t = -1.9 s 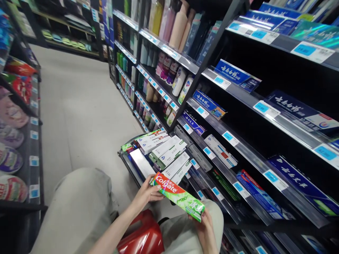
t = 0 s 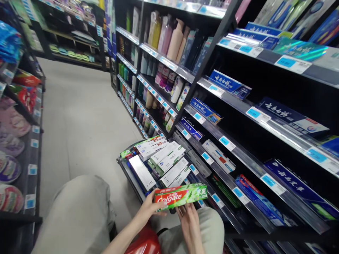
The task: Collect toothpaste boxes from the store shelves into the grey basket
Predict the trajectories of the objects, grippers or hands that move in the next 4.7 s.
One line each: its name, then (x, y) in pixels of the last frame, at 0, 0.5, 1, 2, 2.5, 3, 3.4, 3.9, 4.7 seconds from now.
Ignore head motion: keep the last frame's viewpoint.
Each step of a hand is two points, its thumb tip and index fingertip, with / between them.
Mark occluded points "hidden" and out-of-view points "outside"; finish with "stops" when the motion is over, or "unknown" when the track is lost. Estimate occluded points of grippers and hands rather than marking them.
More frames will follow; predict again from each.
green and red Colgate toothpaste box: (180, 196) (177, 170) stops
green and red Colgate toothpaste box: (226, 192) (226, 192) (226, 192) (222, 188) (224, 193) (225, 200) (191, 210) (177, 204) (180, 207)
left hand: (168, 202)/(163, 193) (155, 191)/(155, 191) (156, 194)/(158, 193) (147, 222)/(148, 215) (146, 221)/(146, 212) unknown
right hand: (191, 205)/(190, 201) (181, 165)/(182, 169) unknown

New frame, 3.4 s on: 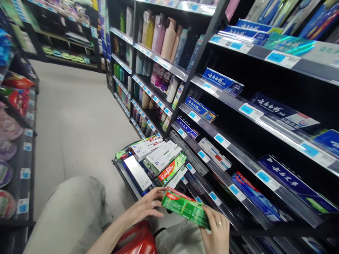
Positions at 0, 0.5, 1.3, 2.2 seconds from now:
green and red Colgate toothpaste box: (185, 207) (170, 203) (174, 205) (175, 208)
left hand: (155, 203)/(166, 190) (152, 192)/(155, 190) (153, 208)/(159, 188) (152, 218)/(158, 192)
right hand: (205, 221)/(204, 207) (201, 208)/(201, 197) (201, 212)/(197, 204) (201, 216)/(204, 201)

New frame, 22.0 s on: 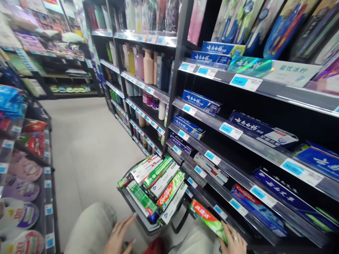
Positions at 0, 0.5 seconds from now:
green and red Colgate toothpaste box: (210, 222) (192, 228)
right hand: (221, 234)/(220, 222) (221, 249)/(209, 213)

